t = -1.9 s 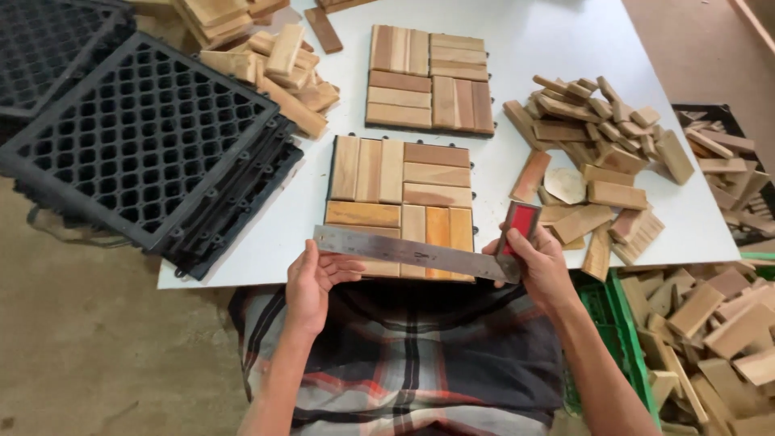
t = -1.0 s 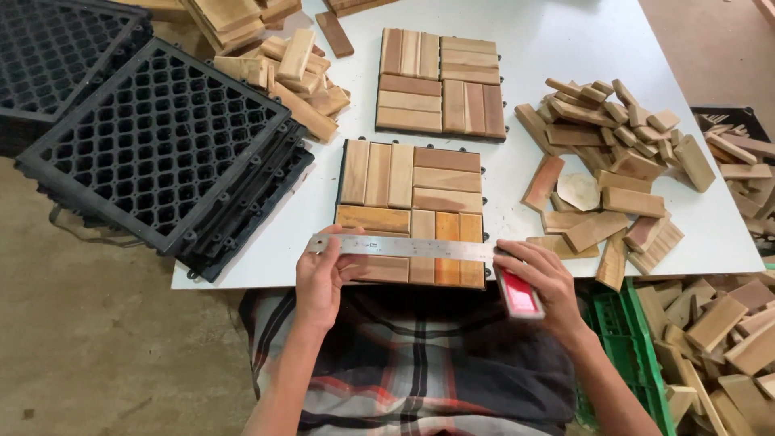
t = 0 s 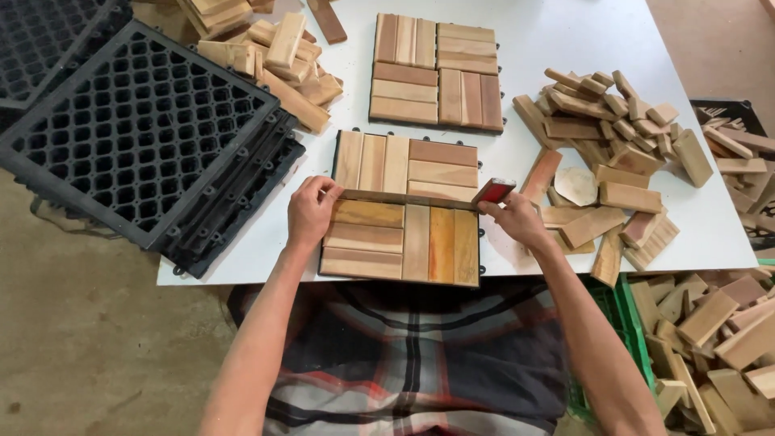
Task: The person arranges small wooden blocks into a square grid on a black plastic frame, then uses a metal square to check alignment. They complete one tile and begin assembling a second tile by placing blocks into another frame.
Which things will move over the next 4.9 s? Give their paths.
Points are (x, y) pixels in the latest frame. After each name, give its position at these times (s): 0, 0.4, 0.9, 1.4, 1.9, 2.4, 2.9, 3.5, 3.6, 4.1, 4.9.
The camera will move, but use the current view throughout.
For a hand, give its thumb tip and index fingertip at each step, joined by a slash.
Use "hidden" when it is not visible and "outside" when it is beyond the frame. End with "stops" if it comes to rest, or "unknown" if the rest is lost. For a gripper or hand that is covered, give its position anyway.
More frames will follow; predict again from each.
metal try square with red handle: (424, 200) (423, 201) (425, 203) (422, 201) (428, 196) (455, 205) (439, 229) (437, 228) (434, 228) (432, 229) (419, 195)
wooden deck tile with orange slats: (406, 203) (406, 203) (406, 203) (406, 203) (406, 203) (407, 208) (425, 215) (425, 210) (426, 212) (413, 223) (409, 204)
left hand: (343, 187)/(337, 192) (342, 186)/(337, 191) (343, 189)/(336, 194) (337, 189)/(336, 196) (332, 187)/(336, 193) (327, 207)/(328, 205) (398, 231)/(395, 215) (389, 145)/(398, 154) (388, 144)/(397, 155) (345, 178)/(351, 183) (334, 208)/(335, 209)
right hand: (481, 207)/(481, 205) (480, 209)/(481, 206) (477, 210)/(479, 205) (478, 209)/(481, 205) (486, 200)/(487, 198) (482, 258)/(492, 241) (458, 275)/(458, 280) (452, 281)/(458, 263) (453, 280)/(456, 263) (470, 260)/(476, 253) (479, 187)/(482, 179)

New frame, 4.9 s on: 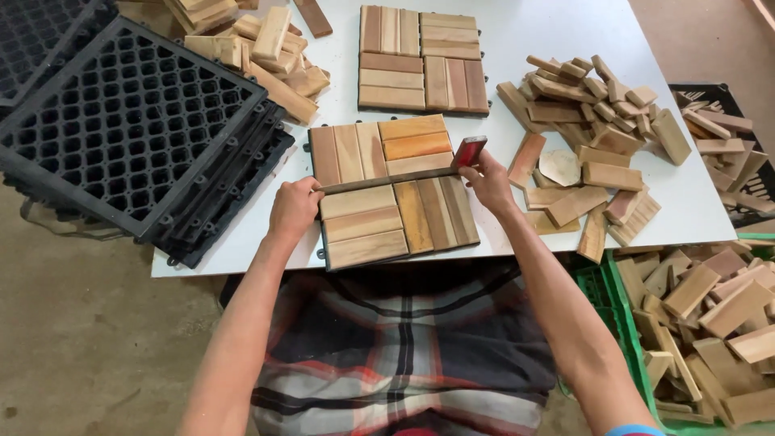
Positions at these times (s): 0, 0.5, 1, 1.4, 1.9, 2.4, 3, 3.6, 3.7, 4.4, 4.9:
metal try square with red handle: (402, 178) (403, 176) (401, 178) (401, 177) (466, 162) (409, 206) (392, 207) (392, 206) (391, 206) (394, 202) (391, 195)
left hand: (319, 194)/(320, 195) (317, 192)/(319, 194) (317, 194)/(320, 194) (315, 190)/(316, 190) (353, 183)/(341, 168) (390, 193)/(388, 177) (395, 184)/(388, 169) (383, 142)/(379, 143) (386, 140)/(382, 143) (387, 142)/(380, 147) (382, 134)/(376, 145)
right hand: (459, 168)/(462, 160) (462, 174)/(461, 165) (463, 174)/(461, 165) (466, 171)/(462, 164) (510, 192)/(510, 185) (427, 254)/(441, 250) (394, 258)/(401, 253) (395, 259)/(396, 242) (397, 258)/(397, 241) (405, 259)/(405, 242) (403, 248)/(403, 231)

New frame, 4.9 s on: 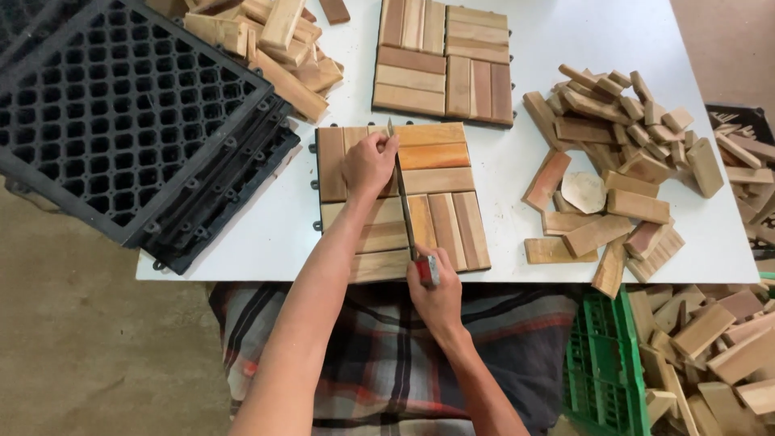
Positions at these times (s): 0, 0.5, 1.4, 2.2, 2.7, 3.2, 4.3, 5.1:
metal try square with red handle: (404, 206) (403, 199) (421, 202) (556, 154) stops
left hand: (399, 135)/(391, 145) (402, 134)/(394, 141) (385, 147)/(383, 136) (350, 217)/(336, 190) (416, 229)/(397, 195) (442, 232)/(428, 200) (372, 236)/(355, 207) (354, 232)/(339, 201)
right hand: (411, 263)/(413, 244) (409, 258)/(411, 240) (434, 259)/(439, 240) (552, 229)/(555, 188) (468, 215)/(477, 191) (457, 239)/(474, 215) (399, 225)/(403, 201) (387, 257)/(395, 203)

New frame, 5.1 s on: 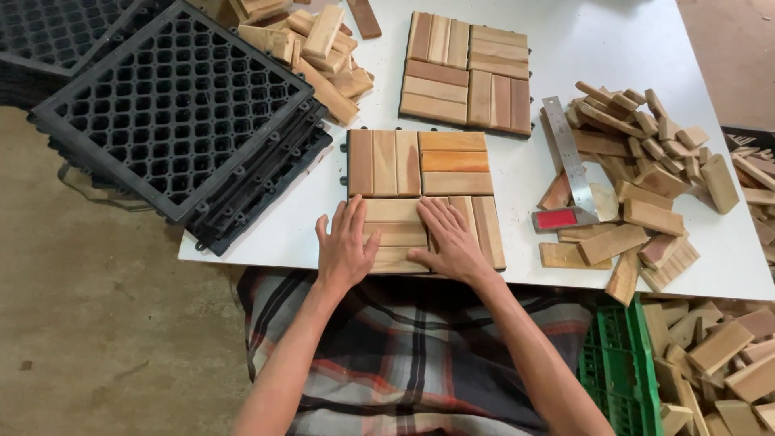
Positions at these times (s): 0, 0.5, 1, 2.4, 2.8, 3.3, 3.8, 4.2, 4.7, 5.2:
wooden deck tile with orange slats: (421, 196) (421, 196) (421, 196) (413, 218) (417, 226) (413, 231) (410, 233) (413, 233) (415, 232) (421, 229)
left hand: (379, 231)/(366, 203) (352, 228)/(346, 199) (362, 233)/(344, 206) (365, 303)/(357, 296) (343, 254)/(335, 245) (307, 264)/(304, 256) (360, 332)/(363, 334) (338, 216)/(323, 196) (317, 250)/(309, 238) (346, 307)/(334, 296)
right hand: (408, 257)/(418, 207) (385, 295)/(397, 230) (397, 295)/(421, 226) (489, 272)/(507, 236) (488, 290)/(510, 267) (462, 306)/(494, 278) (496, 248)/(512, 218) (477, 322)/(480, 310) (459, 303)/(476, 284) (489, 257)/(506, 241)

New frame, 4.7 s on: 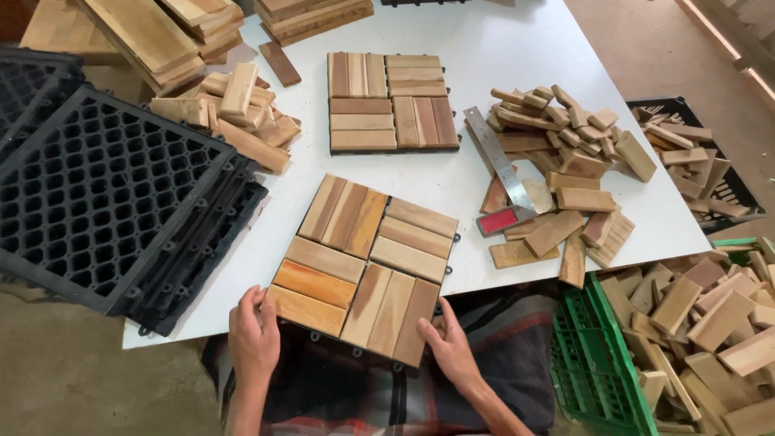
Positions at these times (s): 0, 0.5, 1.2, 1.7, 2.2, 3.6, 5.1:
wooden deck tile with orange slats: (367, 260) (372, 256) (365, 256) (370, 261) (371, 271) (386, 137) (393, 81)
left hand: (269, 300)/(261, 289) (312, 351)/(299, 342) (291, 303)/(287, 299) (259, 317)/(254, 310) (277, 317)/(302, 317) (297, 168)/(299, 193) (372, 137)/(328, 109)
right hand: (423, 320)/(439, 297) (440, 270)/(456, 250) (454, 272)/(472, 246) (417, 338)/(421, 321) (454, 288)/(434, 297) (477, 151)/(477, 188) (425, 148)/(458, 105)

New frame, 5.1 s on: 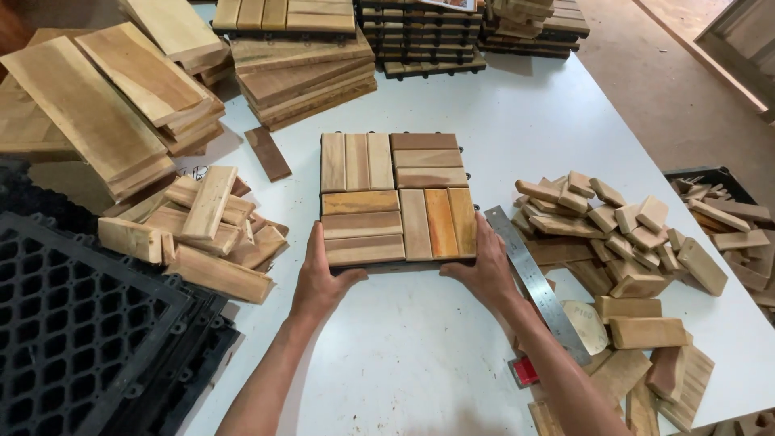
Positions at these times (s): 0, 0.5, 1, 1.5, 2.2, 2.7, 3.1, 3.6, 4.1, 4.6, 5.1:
wooden deck tile with orange slats: (397, 190) (397, 183) (401, 183) (396, 163) (408, 145) stops
wooden deck tile with tan and brown slats: (398, 207) (398, 207) (401, 199) (397, 177) (408, 158) stops
black plastic grid frame: (42, 345) (42, 345) (42, 345) (42, 345) (42, 345) (42, 345) (42, 345) (42, 345) (42, 345) (70, 315) (94, 342)
left hand: (371, 269)/(316, 226) (364, 262)/(320, 226) (366, 269)/(329, 230) (358, 240)/(327, 206) (363, 227)/(335, 201) (362, 356)/(341, 325) outside/(338, 399) outside outside outside outside
right hand: (438, 269)/(478, 214) (447, 259)/(481, 221) (457, 250)/(488, 218) (450, 226)/(477, 198) (456, 219)/(489, 190) (436, 334)/(423, 307) outside/(448, 428) outside outside outside/(115, 424) outside

